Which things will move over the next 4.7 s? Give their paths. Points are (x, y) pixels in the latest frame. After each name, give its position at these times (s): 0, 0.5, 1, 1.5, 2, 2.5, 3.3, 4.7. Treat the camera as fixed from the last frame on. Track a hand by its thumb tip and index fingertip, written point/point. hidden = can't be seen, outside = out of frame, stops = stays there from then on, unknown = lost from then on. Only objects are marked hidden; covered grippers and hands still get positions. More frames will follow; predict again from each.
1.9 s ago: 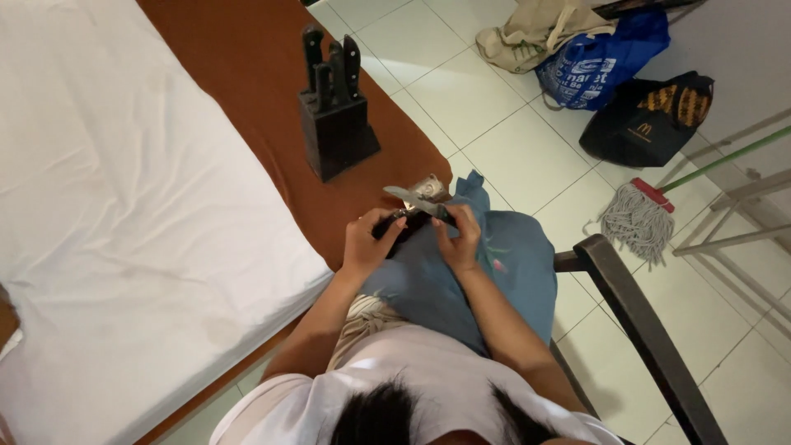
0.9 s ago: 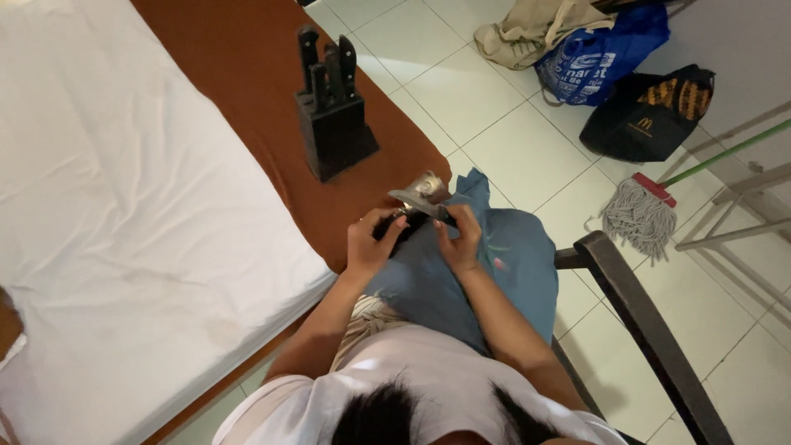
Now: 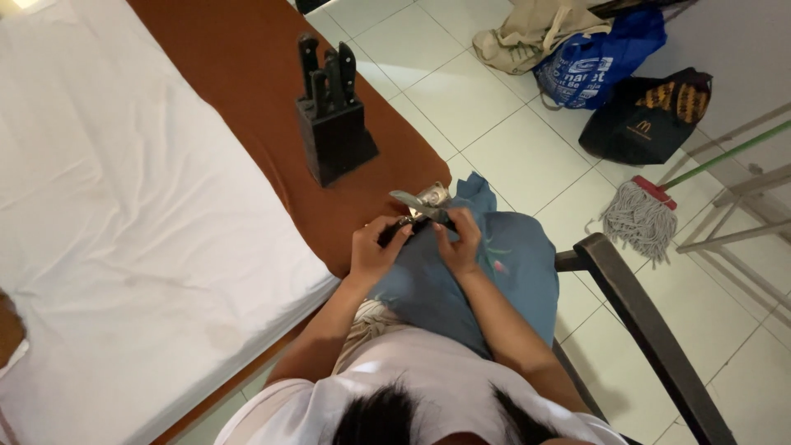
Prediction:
metal knife sharpener with black handle: (414, 214) (387, 199) (416, 216) (379, 196) (414, 214) (384, 197) (377, 194) (395, 208)
left hand: (411, 224)/(406, 224) (386, 211)/(384, 211) (414, 227)/(406, 225) (378, 207)/(377, 203) (410, 226)/(403, 223) (382, 210)/(381, 206) (374, 206)/(374, 202) (394, 219)/(388, 215)

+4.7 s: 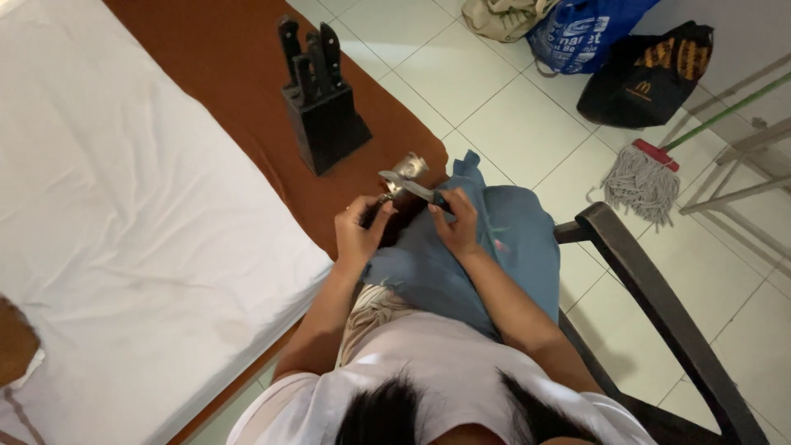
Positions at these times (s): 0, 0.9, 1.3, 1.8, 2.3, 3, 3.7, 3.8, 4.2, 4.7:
small kitchen knife with dark handle: (419, 190) (415, 188) (417, 196) (415, 189) (419, 196) (426, 183) (423, 179) (418, 178) (408, 171) (409, 172)
metal knife sharpener with black handle: (392, 190) (381, 185) (409, 200) (381, 187) (410, 200) (405, 179) (392, 173) (385, 168) (396, 178) (371, 166)
left hand: (392, 202)/(386, 199) (379, 197)/(376, 197) (407, 209)/(399, 207) (380, 197)/(377, 198) (409, 212)/(404, 210) (403, 188)/(398, 189) (388, 182)/(387, 184) (382, 180)/(382, 180) (394, 186)/(393, 188) (366, 177)/(368, 180)
right hand: (432, 201)/(433, 197) (429, 199)/(432, 195) (429, 206)/(437, 199) (430, 202)/(436, 197) (434, 205)/(441, 200) (439, 194)/(442, 189) (437, 191)/(440, 185) (433, 189)/(437, 183) (423, 184)/(429, 176) (427, 187)/(435, 180)

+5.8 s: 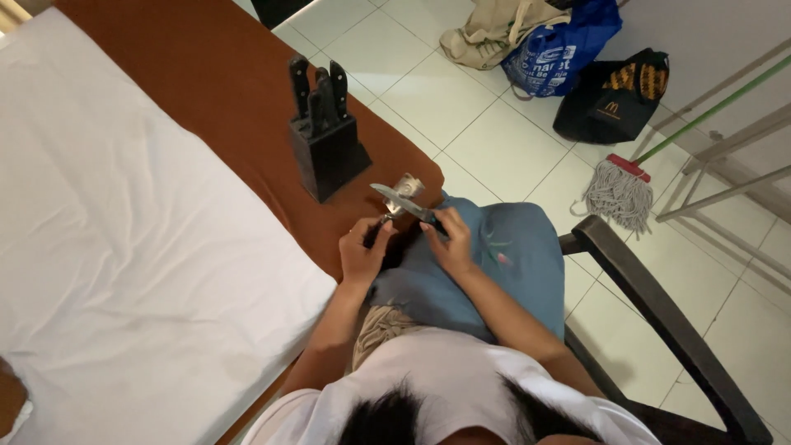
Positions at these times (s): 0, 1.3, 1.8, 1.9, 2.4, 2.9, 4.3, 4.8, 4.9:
metal knife sharpener with black handle: (392, 210) (377, 202) (409, 219) (410, 218) (381, 204) (403, 214) (389, 202) (385, 198) (379, 197)
left hand: (389, 220)/(388, 225) (372, 215)/(375, 216) (405, 228)/(403, 231) (407, 228)/(404, 230) (376, 216)/(378, 218) (398, 226)/(397, 231) (385, 216)/(386, 218) (379, 212)/(380, 215) (375, 210)/(377, 212)
right hand: (422, 221)/(426, 214) (433, 223)/(436, 218) (432, 223)/(434, 219) (431, 224)/(436, 219) (432, 223)/(435, 220) (434, 224)/(437, 219) (432, 220)/(437, 216) (440, 220)/(446, 214) (442, 223)/(448, 218)

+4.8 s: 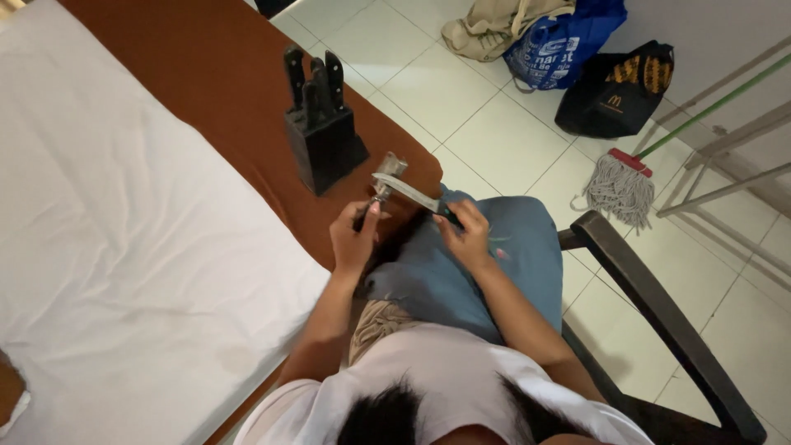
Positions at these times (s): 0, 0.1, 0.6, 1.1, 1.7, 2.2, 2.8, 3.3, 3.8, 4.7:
metal knife sharpener with black handle: (381, 192) (374, 190) (416, 212) (390, 201) (394, 203) (395, 195) (375, 190) (395, 197) (366, 186) (374, 184)
left hand: (375, 206)/(376, 208) (370, 204)/(372, 206) (412, 227)/(408, 229) (385, 213)/(388, 211) (388, 215)/(387, 219) (391, 207)/(390, 209) (371, 202)/(373, 205) (389, 208)/(388, 212) (364, 198)/(366, 198) (372, 198)/(373, 197)
right hand: (436, 214)/(442, 208) (439, 218)/(444, 212) (439, 220)/(445, 216) (445, 225)/(450, 221) (425, 216)/(431, 208) (433, 212)/(440, 206) (426, 210)/(435, 203) (418, 203)/(423, 197) (425, 209)/(432, 203) (429, 208)/(437, 201)

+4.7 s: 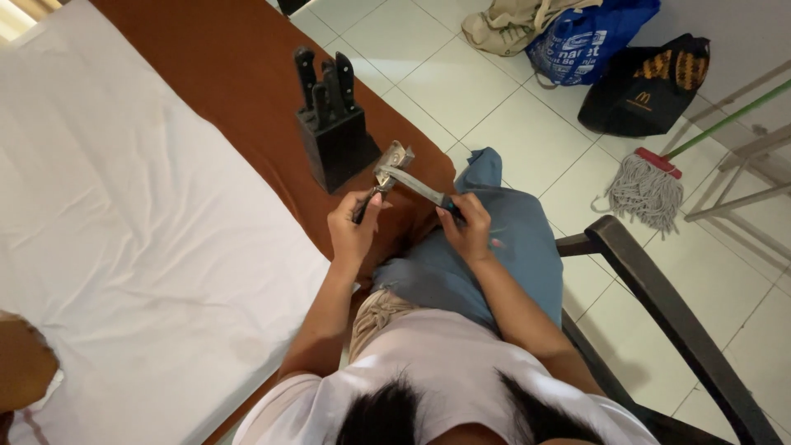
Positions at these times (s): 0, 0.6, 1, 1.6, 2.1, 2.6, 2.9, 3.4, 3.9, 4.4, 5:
small kitchen knife with dark handle: (426, 192) (423, 193) (425, 191) (424, 196) (424, 193) (446, 193) (464, 199) (435, 181) (433, 186) (426, 184) (399, 184)
metal knife sharpener with black handle: (382, 183) (413, 201) (384, 182) (413, 202) (394, 190) (415, 191) (422, 188) (429, 192) (404, 183) (387, 172) (397, 189)
left hand: (380, 196)/(381, 195) (406, 211)/(404, 213) (377, 196)/(378, 197) (408, 210)/(406, 212) (389, 203)/(387, 202) (407, 203)/(408, 205) (415, 203)/(415, 200) (421, 204)/(421, 206) (400, 196)/(399, 198) (381, 185)/(381, 187) (391, 201)/(388, 202)
right hand: (438, 207)/(446, 200) (434, 207)/(441, 202) (438, 205)/(445, 200) (437, 209)/(442, 202) (436, 207)/(440, 201) (456, 210)/(465, 204) (477, 217)/(486, 212) (451, 201)/(461, 195) (444, 202)/(450, 198) (441, 198)/(447, 196) (413, 196)/(423, 189)

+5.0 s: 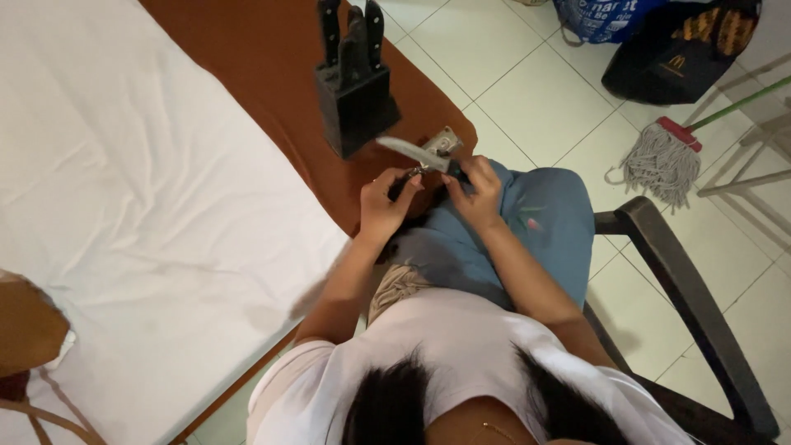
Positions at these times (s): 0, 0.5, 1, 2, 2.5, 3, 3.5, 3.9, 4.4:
small kitchen knife with dark handle: (428, 158) (444, 160) (446, 169) stops
metal knife sharpener with black handle: (425, 164) (413, 154) (427, 163) (418, 158) (442, 174) (415, 156) (438, 175) (413, 153) (439, 174)
left hand: (419, 177)/(415, 178) (406, 169)/(405, 173) (421, 175)/(421, 178) (413, 170)/(411, 174) (439, 187)/(432, 185) (411, 170)/(409, 172) (435, 185)/(430, 185) (406, 169)/(404, 170) (431, 181)/(427, 183)
right hand: (442, 172)/(453, 164) (458, 175)/(465, 173) stops

